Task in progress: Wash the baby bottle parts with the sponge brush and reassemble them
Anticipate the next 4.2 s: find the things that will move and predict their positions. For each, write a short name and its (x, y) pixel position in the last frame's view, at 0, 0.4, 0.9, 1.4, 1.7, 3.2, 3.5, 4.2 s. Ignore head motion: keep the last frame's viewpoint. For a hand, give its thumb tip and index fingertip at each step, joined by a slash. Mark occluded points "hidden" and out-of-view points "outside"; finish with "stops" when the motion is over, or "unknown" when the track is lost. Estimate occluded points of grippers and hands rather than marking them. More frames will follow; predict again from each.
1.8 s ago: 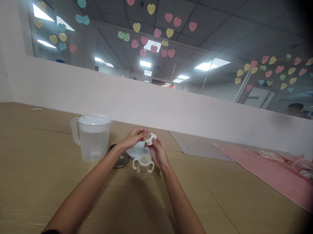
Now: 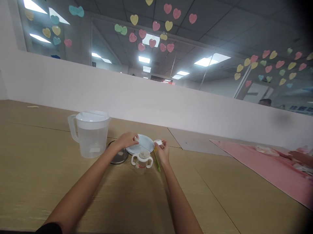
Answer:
white screw collar ring: (158, 142) (151, 147) (151, 148) (140, 148) stops
clear nipple with weighted straw: (136, 139) (142, 142) (143, 144) (138, 132) (139, 131) hidden hidden hidden
left hand: (138, 142)/(138, 140) (143, 144)/(144, 145) (149, 152)/(151, 147) (142, 135)/(145, 128) (139, 133)/(142, 127) (82, 124)/(80, 124) (85, 116)/(83, 118) unknown
right hand: (156, 142)/(161, 139) (150, 146)/(151, 143) (149, 147)/(150, 144) (150, 147)/(149, 145) (150, 147)/(150, 146) (152, 142)/(150, 143) (132, 146)/(131, 147) (150, 146)/(143, 144)

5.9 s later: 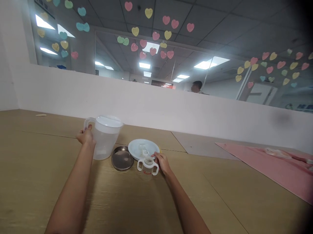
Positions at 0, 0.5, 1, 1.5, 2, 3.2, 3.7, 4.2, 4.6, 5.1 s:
yellow sponge brush: (164, 162) (164, 162) (164, 162) (164, 162) (164, 162) (158, 144) (159, 143) (158, 144) (158, 143) (154, 148)
clear nipple with weighted straw: hidden hidden hidden hidden (148, 149) (145, 133) (149, 139) (147, 139) (146, 137) (142, 131)
left hand: (92, 124)/(88, 129) (89, 132)/(84, 132) unknown
right hand: (155, 152)/(151, 157) (153, 153)/(150, 158) (158, 150)/(156, 157) (159, 150)/(158, 155) (166, 150)/(162, 152) (160, 152)/(158, 146) (160, 152)/(159, 145) (159, 153)/(157, 147) (160, 151)/(158, 146) (157, 155)/(154, 150)

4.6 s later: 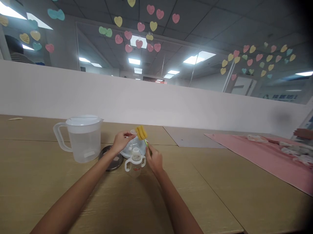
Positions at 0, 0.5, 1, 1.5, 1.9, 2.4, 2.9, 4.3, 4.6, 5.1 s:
yellow sponge brush: (144, 138) (141, 143) (143, 142) (149, 140) (147, 142) (147, 142) (146, 142) (145, 142) (145, 143) (144, 145)
clear nipple with weighted straw: (133, 133) (131, 129) (113, 147) (108, 152) stops
clear dome bottle cap: hidden hidden hidden hidden hidden (131, 145) (130, 145) (134, 133) (140, 136) (137, 139)
left hand: (135, 135)/(134, 135) (130, 128)/(130, 129) (112, 146)/(110, 146) (133, 144)/(134, 141) (134, 147)/(134, 143) (133, 148)/(133, 143) (131, 149)/(132, 144) (131, 127)/(135, 130) (138, 133)/(139, 130) (135, 142)/(140, 133)
right hand: (149, 146)/(147, 141) (146, 151)/(144, 145) (148, 150)/(147, 147) (154, 149)/(152, 142) (153, 150)/(151, 146) (153, 151)/(151, 148) (153, 152)/(151, 148) (149, 149)/(148, 148) stops

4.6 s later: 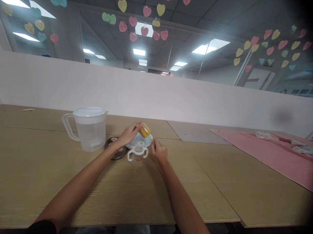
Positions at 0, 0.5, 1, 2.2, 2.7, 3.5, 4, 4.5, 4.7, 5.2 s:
clear dome bottle cap: (144, 129) (140, 131) (135, 133) (114, 138) (117, 142) stops
left hand: (141, 125)/(143, 123) (138, 133)/(143, 126) (139, 127)/(131, 137) (114, 137)/(117, 132) (120, 141)/(118, 141) (134, 132)/(136, 130) (131, 125)/(133, 125) (117, 144)/(119, 145) (119, 144)/(121, 142) (139, 145)/(141, 145)

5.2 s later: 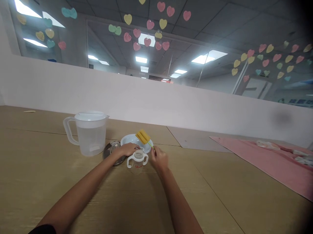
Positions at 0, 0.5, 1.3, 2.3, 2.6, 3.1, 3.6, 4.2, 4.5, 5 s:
yellow sponge brush: (148, 141) (147, 142) (150, 141) (147, 141) (147, 142) (147, 141) (153, 138) (140, 139) (139, 145) (142, 144)
baby bottle with white handles: (138, 161) (138, 161) (138, 161) (138, 161) (138, 161) (138, 161) (138, 160) (123, 131) (128, 135) (125, 132)
white screw collar ring: (138, 149) (136, 148) (140, 131) (117, 153) (117, 154) stops
left hand: (139, 151)/(140, 152) (138, 150)/(134, 153) (142, 131)/(140, 131) (118, 154)/(120, 148) (120, 153)/(119, 150) (119, 152)/(119, 151) (141, 167)/(144, 152) (128, 132)/(133, 126) (132, 137)/(139, 137) (128, 133)/(136, 132)
right hand: (152, 148)/(152, 150) (152, 149)/(152, 151) (154, 147)/(153, 148) (153, 147)/(153, 149) (153, 148)/(152, 150) (152, 148)/(152, 150) (158, 148)/(156, 145) (149, 149)/(146, 143) (146, 152)/(145, 147) (150, 151)/(148, 147)

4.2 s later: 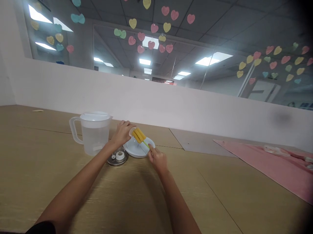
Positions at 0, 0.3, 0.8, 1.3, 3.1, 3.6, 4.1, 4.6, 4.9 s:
yellow sponge brush: (143, 140) (141, 146) (145, 145) (158, 151) (156, 147) stops
baby bottle with white handles: (126, 132) (131, 136) (128, 133) (132, 129) (137, 165) stops
clear nipple with weighted straw: (113, 155) (113, 155) (113, 155) (113, 155) (112, 153) (123, 135) (136, 135) (136, 137) (136, 138)
thin wire straw brush: hidden hidden hidden (143, 150) (147, 150) (147, 150) (150, 147) (139, 150) (139, 150)
left hand: (131, 133)/(136, 127) (134, 138)/(141, 138) (131, 134)/(138, 133) (137, 131)/(133, 117) (118, 151)/(117, 150) (118, 138)/(119, 139) (134, 137)/(133, 141) (137, 137)/(137, 142) (138, 138)/(138, 143)
right hand: (151, 150)/(148, 144) (148, 153)/(147, 148) (152, 152)/(150, 148) (162, 157)/(160, 157) (151, 155)/(150, 154) (152, 152)/(148, 151) (157, 145)/(152, 146) (141, 165)/(137, 165) (141, 164)/(138, 165)

